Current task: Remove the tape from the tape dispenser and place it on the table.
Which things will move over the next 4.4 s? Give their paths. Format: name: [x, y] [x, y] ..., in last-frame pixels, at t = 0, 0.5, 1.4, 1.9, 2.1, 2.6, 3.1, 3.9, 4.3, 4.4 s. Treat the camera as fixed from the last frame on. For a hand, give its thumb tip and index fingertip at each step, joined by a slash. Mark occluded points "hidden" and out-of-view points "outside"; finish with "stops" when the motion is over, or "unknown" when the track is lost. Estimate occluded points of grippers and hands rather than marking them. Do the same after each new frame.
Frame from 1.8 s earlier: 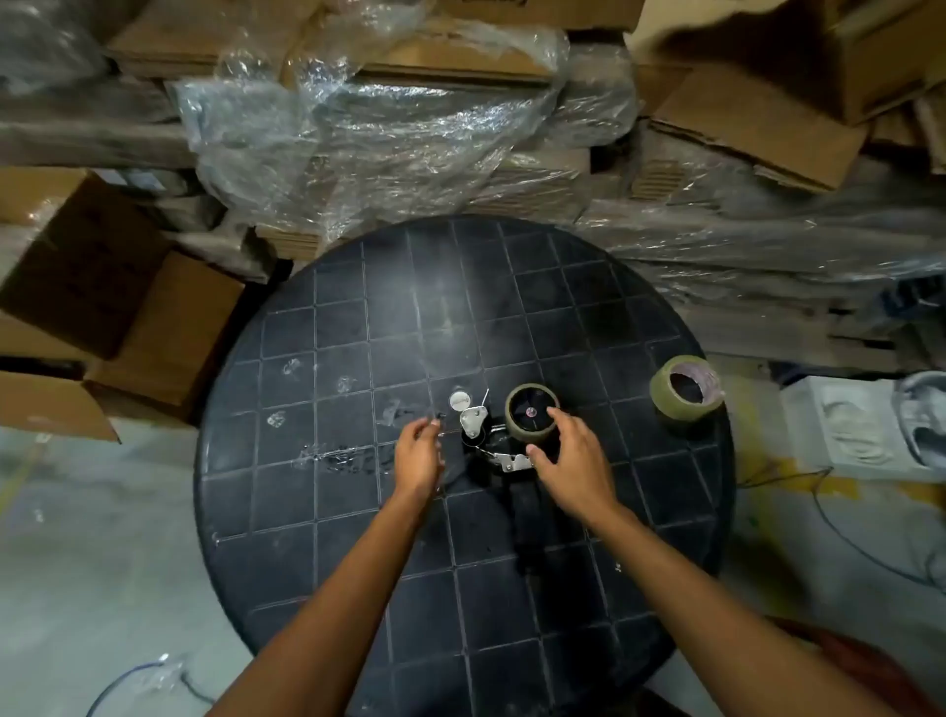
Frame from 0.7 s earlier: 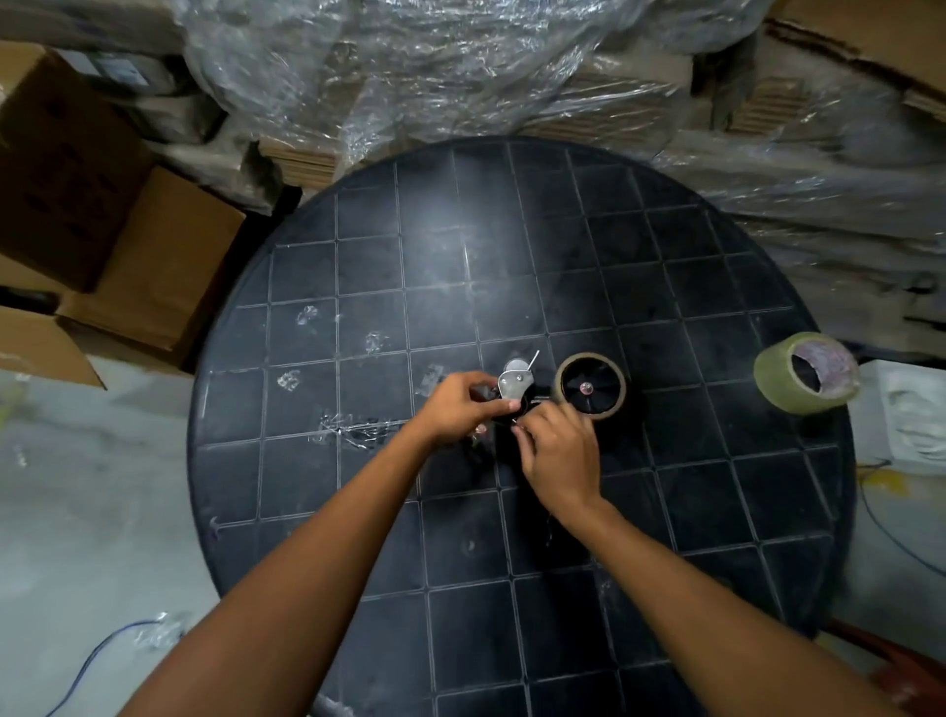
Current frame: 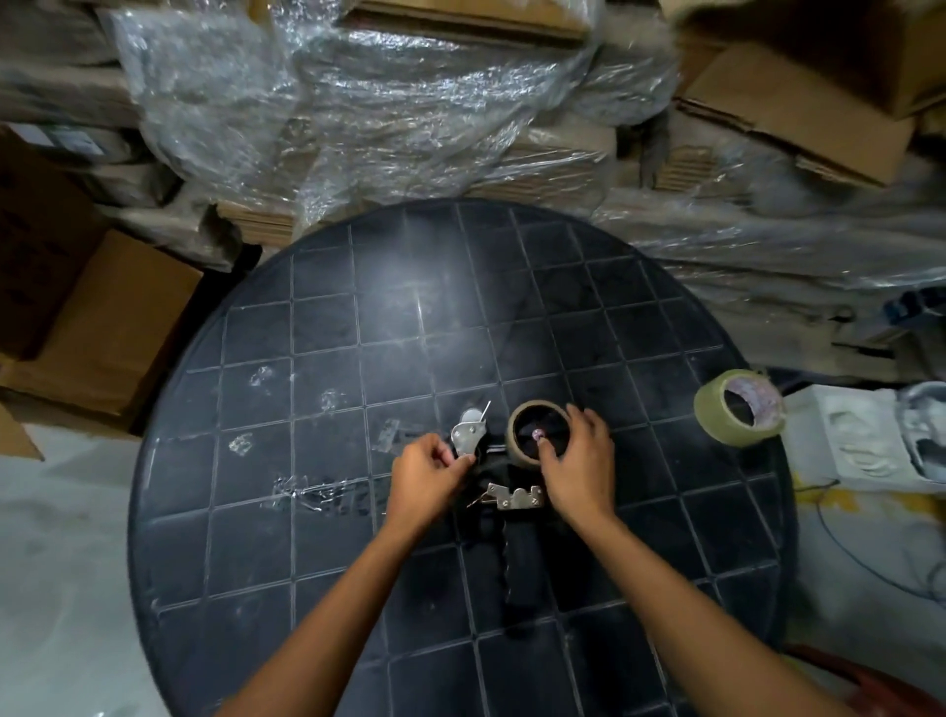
black handheld tape dispenser: [506, 476] [507, 484] [504, 485] [506, 487] [508, 488] [514, 496] [517, 485] [517, 495] [511, 501] [512, 502]
thin, nearly used tape roll: [538, 432] [528, 439] [518, 441] [523, 438] [527, 438] [527, 443] [524, 432] [521, 436] [500, 441] [497, 444]
left hand: [471, 457]/[451, 467] [525, 406]/[505, 394] [516, 426]/[512, 424] [522, 423]/[518, 412] [536, 425]/[521, 423] [505, 434]/[510, 432] [500, 422]/[498, 414] [504, 491]/[487, 420] [499, 474]/[462, 411] [508, 508]/[463, 421]
right hand: [539, 442]/[567, 410] [533, 441]/[549, 424] [533, 440]/[551, 433] [536, 439]/[555, 426] [532, 440]/[538, 412] [532, 432]/[531, 417] [519, 427]/[513, 409] [510, 442]/[500, 408] [479, 479]/[482, 406] [485, 484]/[476, 412]

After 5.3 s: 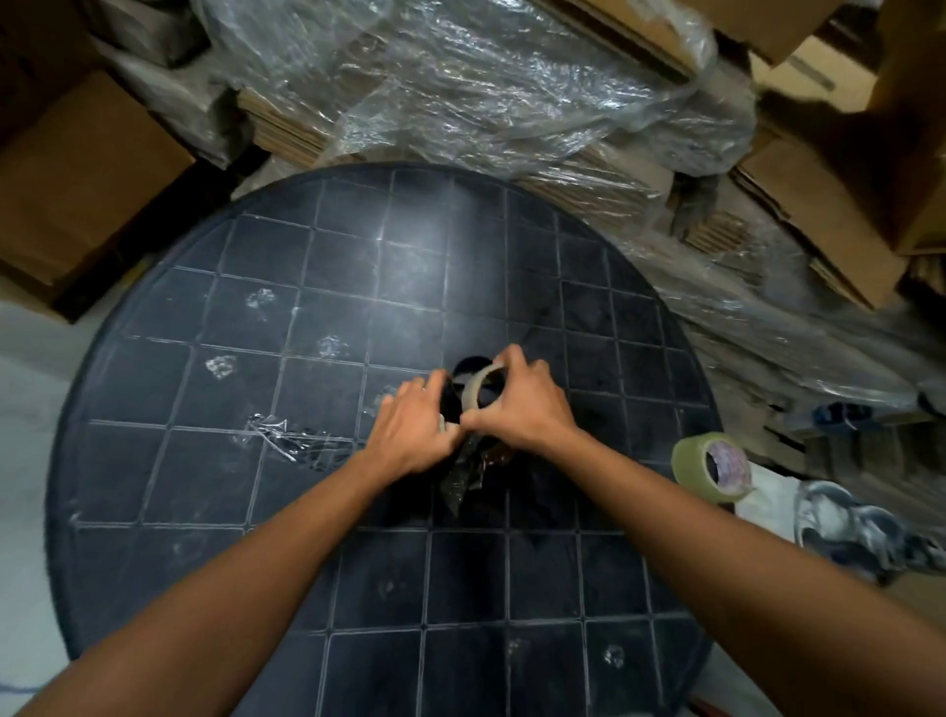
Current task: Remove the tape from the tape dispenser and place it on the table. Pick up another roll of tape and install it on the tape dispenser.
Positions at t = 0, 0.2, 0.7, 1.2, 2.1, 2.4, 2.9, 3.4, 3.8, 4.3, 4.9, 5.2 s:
black handheld tape dispenser: [476, 451] [475, 443] [483, 452] [514, 467] hidden hidden [488, 443] [438, 464] [455, 470] [438, 442] stops
thin, nearly used tape roll: [488, 393] [493, 392] [519, 411] [612, 429] [656, 354] [666, 354] stops
thick yellowish tape roll: [711, 467] [711, 467] [711, 467] [711, 467] [711, 467] [711, 467] [711, 467] [711, 467] [711, 467] [711, 467] [710, 476] [686, 477]
left hand: [463, 421]/[443, 387] [456, 425]/[444, 378] [512, 414]/[497, 388] [605, 406]/[599, 431] [667, 332]/[653, 337] [682, 332]/[662, 325] [505, 407]/[493, 400] [412, 455]/[407, 414] [475, 431]/[464, 390] [705, 423]/[700, 412] [707, 450]/[708, 447] [681, 449]/[678, 446]
right hand: [459, 421]/[495, 367] [469, 407]/[498, 364] [534, 377]/[533, 382] [656, 432]/[662, 431] [677, 361]/[692, 365] [698, 354]/[705, 375] [574, 431]/[574, 418] [431, 523]/[465, 500] [486, 509]/[501, 489] [751, 490]/[754, 480] [705, 501]/[735, 467] [711, 477]/[709, 474]

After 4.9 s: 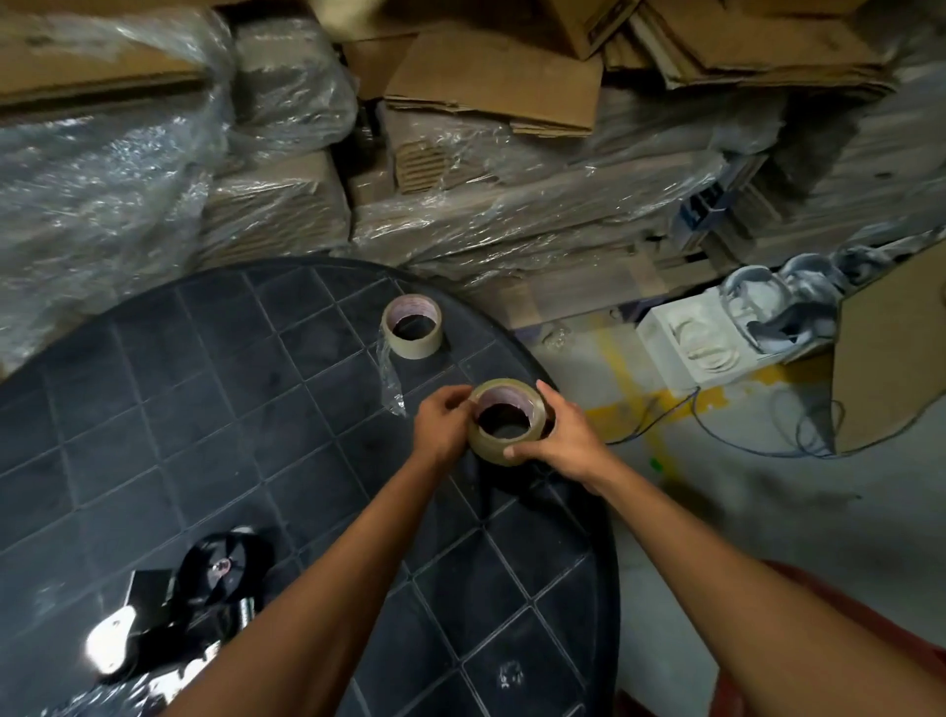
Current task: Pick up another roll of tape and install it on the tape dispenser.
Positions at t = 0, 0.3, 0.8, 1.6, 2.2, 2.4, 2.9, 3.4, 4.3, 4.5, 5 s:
thick yellowish tape roll: [506, 420] [449, 461] [289, 560] outside outside outside outside outside outside outside outside
left hand: [479, 402]/[485, 396] [421, 440]/[434, 429] [224, 589]/[262, 579] outside outside outside outside outside outside outside outside
right hand: [500, 457]/[532, 388] [437, 461]/[474, 437] [271, 542]/[307, 508] outside/[138, 618] outside/[80, 663] outside/[76, 671] outside/[127, 637] outside/[130, 643] outside outside outside

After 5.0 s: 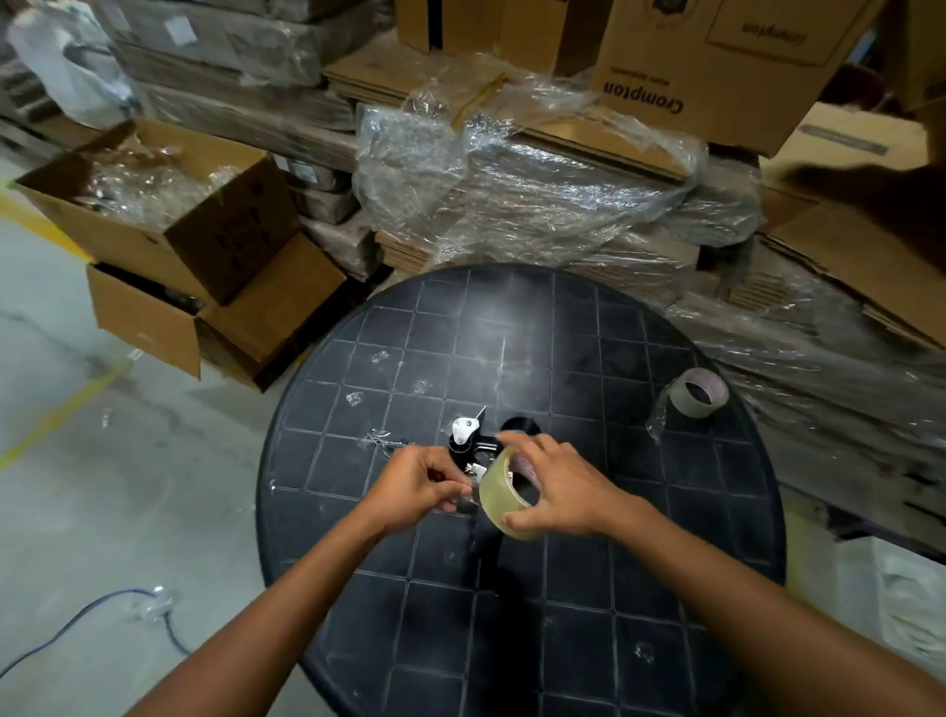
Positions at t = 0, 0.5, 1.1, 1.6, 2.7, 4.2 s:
thick yellowish tape roll: [513, 494] [524, 462] [511, 439] [507, 435] [504, 441] [505, 447]
left hand: [463, 489]/[465, 490] [433, 468]/[433, 467] [426, 451]/[429, 454] [431, 478]/[433, 475] [410, 447]/[407, 448] [520, 391]/[502, 408]
right hand: [507, 522]/[501, 434] [548, 488]/[499, 433] [496, 475]/[505, 403] [506, 470]/[491, 405] [503, 478]/[494, 413] [536, 404]/[528, 429]

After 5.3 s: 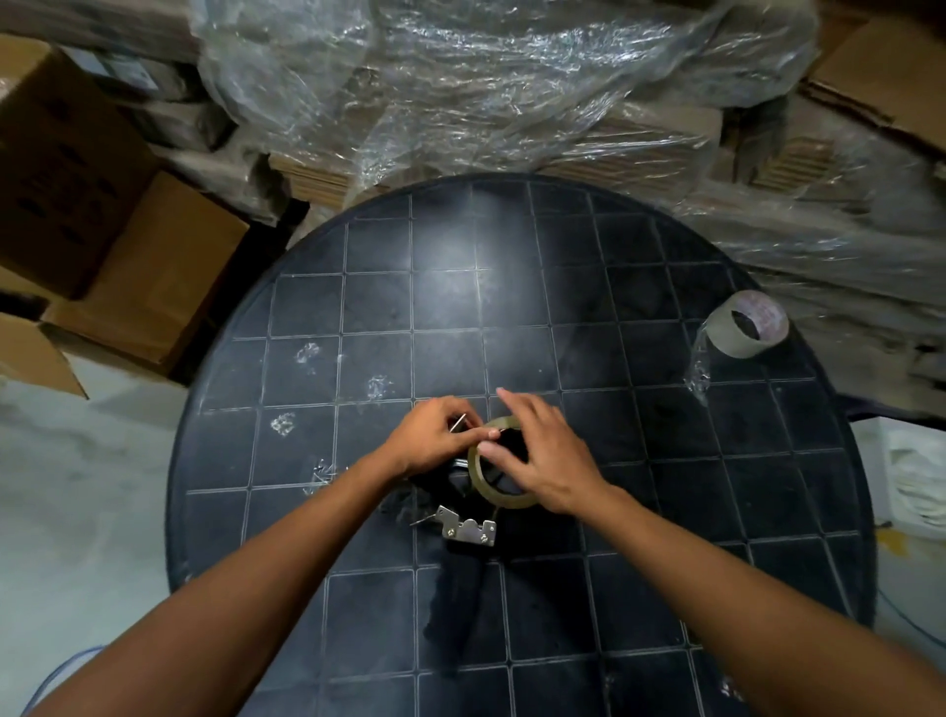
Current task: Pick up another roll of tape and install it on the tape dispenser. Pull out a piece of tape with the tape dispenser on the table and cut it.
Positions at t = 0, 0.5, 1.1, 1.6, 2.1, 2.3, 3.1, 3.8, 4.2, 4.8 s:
black handheld tape dispenser: [467, 506] [463, 510] [465, 508] [445, 508] [428, 511] [420, 517] [426, 512] [464, 522] [468, 521] [457, 517]
thick yellowish tape roll: [508, 463] [508, 463] [506, 465] [504, 464] [497, 464] [493, 467] [490, 471] [494, 472] stops
left hand: [498, 430]/[484, 434] [500, 429]/[472, 432] [438, 383]/[436, 415] [403, 540]/[410, 516] [372, 501]/[362, 512] [370, 494]/[363, 503] [368, 503]/[362, 504] [475, 436]/[485, 433] [472, 442]/[484, 425] [364, 492]/[367, 515]
right hand: [483, 444]/[500, 393] [508, 421]/[520, 411] [482, 438]/[488, 404] [438, 502]/[455, 427] [417, 551]/[414, 433] [406, 553]/[414, 433] [404, 508]/[407, 447] [480, 492]/[494, 414] [500, 497]/[493, 411] [459, 569]/[477, 594]

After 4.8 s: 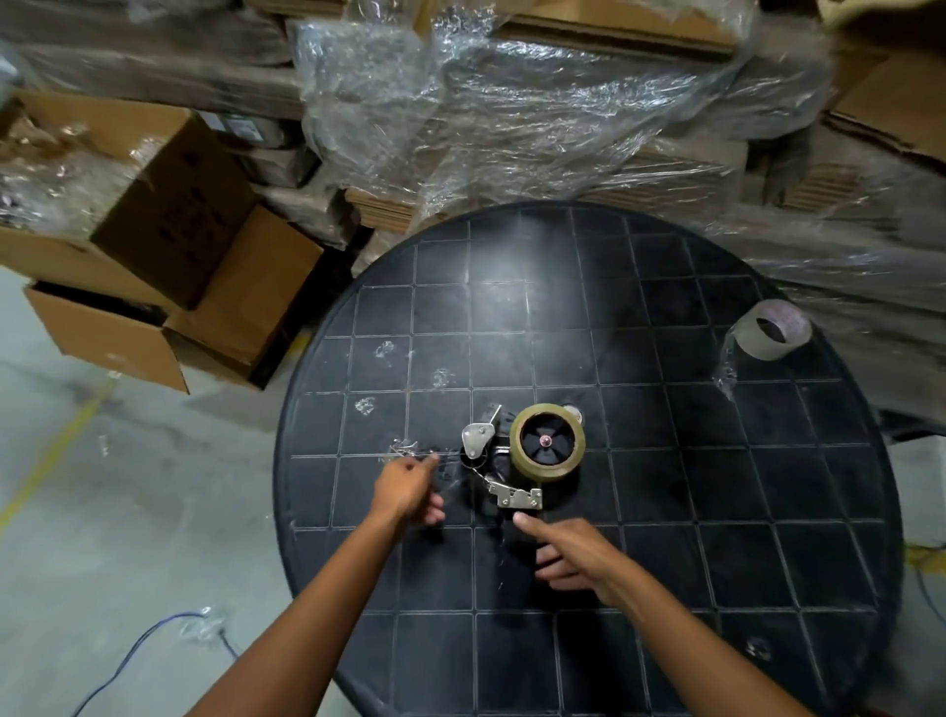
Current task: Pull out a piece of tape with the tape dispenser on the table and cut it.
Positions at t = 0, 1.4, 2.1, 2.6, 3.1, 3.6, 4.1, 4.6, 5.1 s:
black handheld tape dispenser: [511, 479] [584, 397] [456, 370] [475, 374] [475, 370] [512, 382] [510, 377] [568, 392] [643, 414]
thick yellowish tape roll: [547, 442] [586, 297] [435, 334] [460, 338] [457, 338] [492, 349] [482, 346] [542, 358] [616, 378]
left hand: [434, 459]/[435, 479] [469, 356]/[486, 378] [404, 365]/[405, 364] [406, 389]/[416, 362] [421, 392]/[424, 372] [420, 389]/[428, 353] [447, 399]/[446, 365] [506, 411]/[500, 364] [542, 418]/[517, 365]
right hand: [514, 517]/[528, 544] [640, 449]/[638, 443] [473, 389]/[479, 386] [506, 390]/[503, 391] [506, 382]/[505, 384] [533, 390]/[538, 391] [524, 391]/[529, 385] [580, 408]/[588, 399] [652, 426]/[653, 415]

